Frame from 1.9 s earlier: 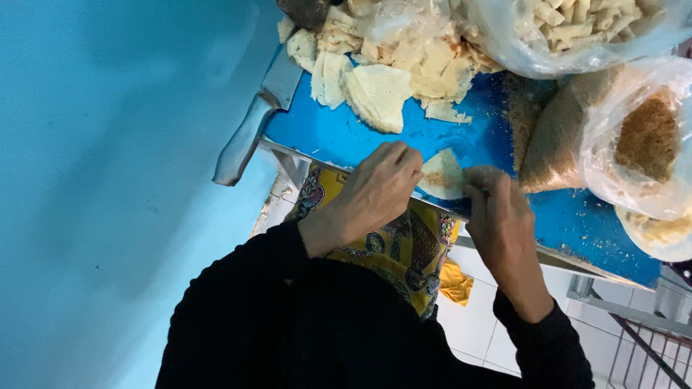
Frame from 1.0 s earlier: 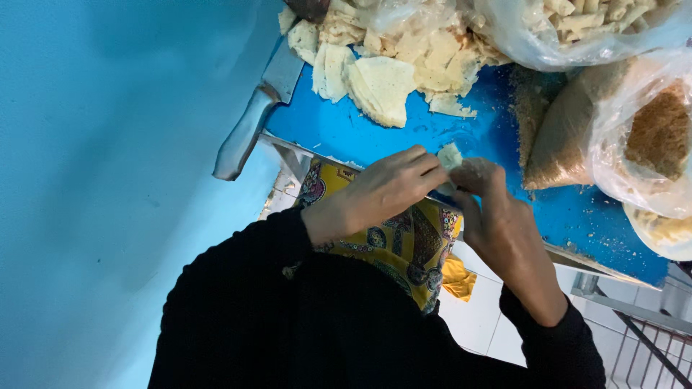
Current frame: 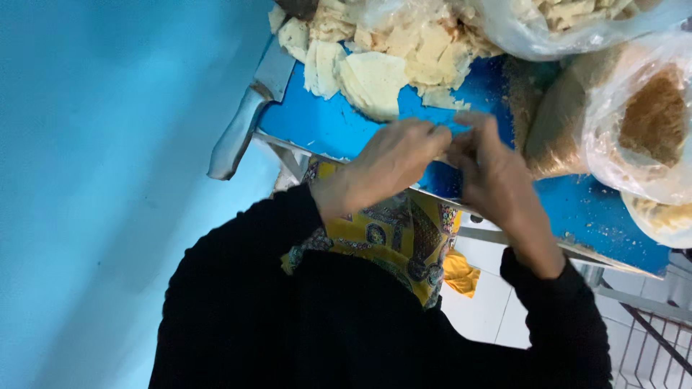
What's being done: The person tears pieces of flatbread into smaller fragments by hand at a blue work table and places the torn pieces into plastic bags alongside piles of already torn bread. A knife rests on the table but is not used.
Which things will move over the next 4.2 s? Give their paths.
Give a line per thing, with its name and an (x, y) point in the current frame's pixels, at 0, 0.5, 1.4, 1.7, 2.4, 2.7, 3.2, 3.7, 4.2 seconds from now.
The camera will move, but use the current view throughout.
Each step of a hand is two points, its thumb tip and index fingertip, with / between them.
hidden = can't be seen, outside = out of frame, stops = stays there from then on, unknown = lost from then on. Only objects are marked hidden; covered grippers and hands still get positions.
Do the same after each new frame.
pale triangular flatbread piece: (444, 155) (448, 167) (485, 100) hidden hidden hidden hidden hidden hidden
pale triangular flatbread piece: hidden hidden (383, 81) (383, 81) (429, 116) (434, 146) (443, 165) stops
left hand: (426, 154)/(434, 146) (426, 174)/(432, 165) (367, 83)/(375, 50) (356, 83)/(374, 54) (388, 102)/(389, 64) (430, 151)/(426, 118) (430, 162)/(424, 140) (416, 202)/(420, 181) (414, 202)/(421, 180)
right hand: (459, 157)/(464, 122) (457, 170)/(468, 133) (504, 108)/(526, 82) (449, 84)/(463, 39) (452, 92)/(456, 51) (445, 146)/(451, 91) (452, 156)/(468, 101) (660, 238)/(681, 216) (613, 219)/(630, 200)

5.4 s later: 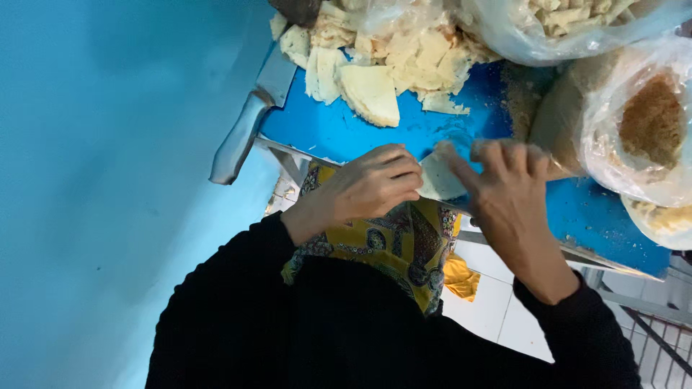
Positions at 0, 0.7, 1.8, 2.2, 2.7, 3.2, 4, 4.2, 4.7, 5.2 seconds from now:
left hand: (415, 200)/(416, 189) (420, 195)/(418, 188) (420, 196)/(417, 189) (421, 194)/(417, 188) (423, 184)/(415, 182) (412, 194)/(423, 184) (422, 187)/(429, 181) (425, 183)/(434, 175) (432, 175)/(429, 173) (424, 178)/(429, 169)
right hand: (465, 181)/(446, 148) (628, 138)/(618, 115) (513, 165)/(522, 138) (454, 205)/(456, 187) (443, 207)/(450, 190) (448, 202)/(451, 195) (442, 196)/(459, 160) (447, 183)/(470, 135) (446, 183)/(461, 131) (453, 178)/(459, 144)

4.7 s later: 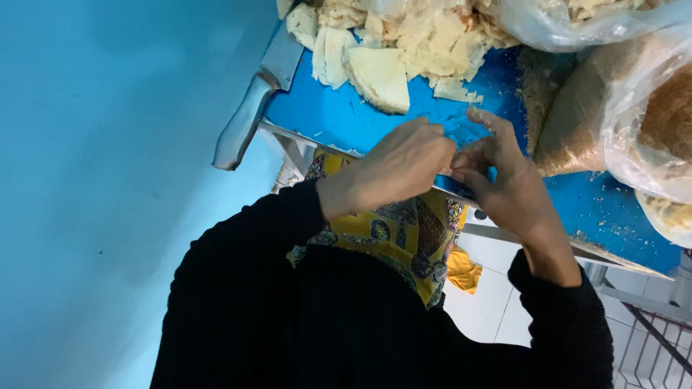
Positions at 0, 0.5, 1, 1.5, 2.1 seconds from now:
pale triangular flatbread piece: (449, 170) (454, 158) (455, 162) (452, 141) hidden
left hand: (441, 165)/(437, 163) (433, 168)/(438, 159) (435, 188)/(436, 158) (401, 116)/(402, 64) (354, 84)/(369, 60)
right hand: (455, 173)/(473, 119) (462, 168)/(471, 133) (462, 192)/(468, 159) (459, 143)/(474, 97) (389, 80)/(395, 31)

